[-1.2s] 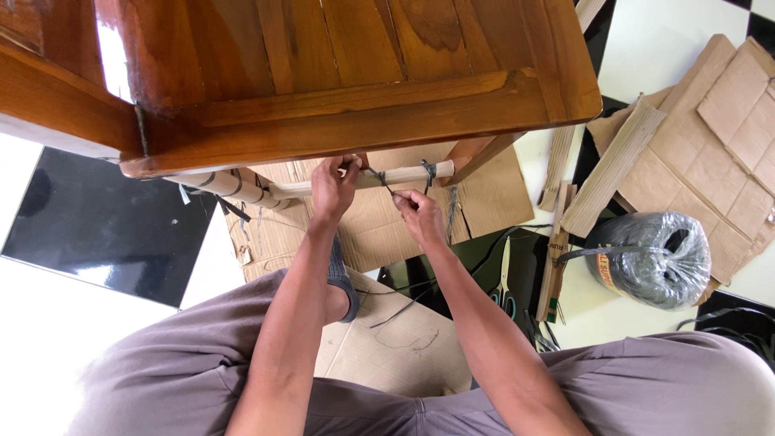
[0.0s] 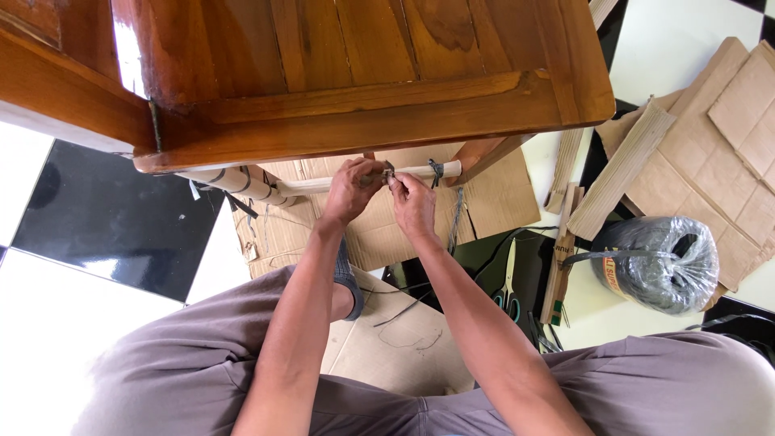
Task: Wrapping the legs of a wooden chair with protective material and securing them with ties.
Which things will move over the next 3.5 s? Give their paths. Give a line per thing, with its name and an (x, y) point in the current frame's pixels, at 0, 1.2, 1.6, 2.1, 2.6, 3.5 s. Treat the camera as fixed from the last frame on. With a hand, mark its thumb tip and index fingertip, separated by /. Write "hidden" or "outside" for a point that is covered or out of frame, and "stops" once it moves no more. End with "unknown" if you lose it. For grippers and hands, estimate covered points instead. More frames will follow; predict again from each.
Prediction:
left hand: (387, 182)/(388, 170) (381, 178)/(385, 172) (383, 176)/(383, 173) (390, 177)/(388, 175) (386, 174)/(382, 174) (373, 166)/(372, 167)
right hand: (391, 178)/(390, 178) (389, 183)/(386, 178) (391, 182)/(388, 176) (392, 183)/(389, 177) (393, 195)/(392, 193) (390, 226)/(392, 229)

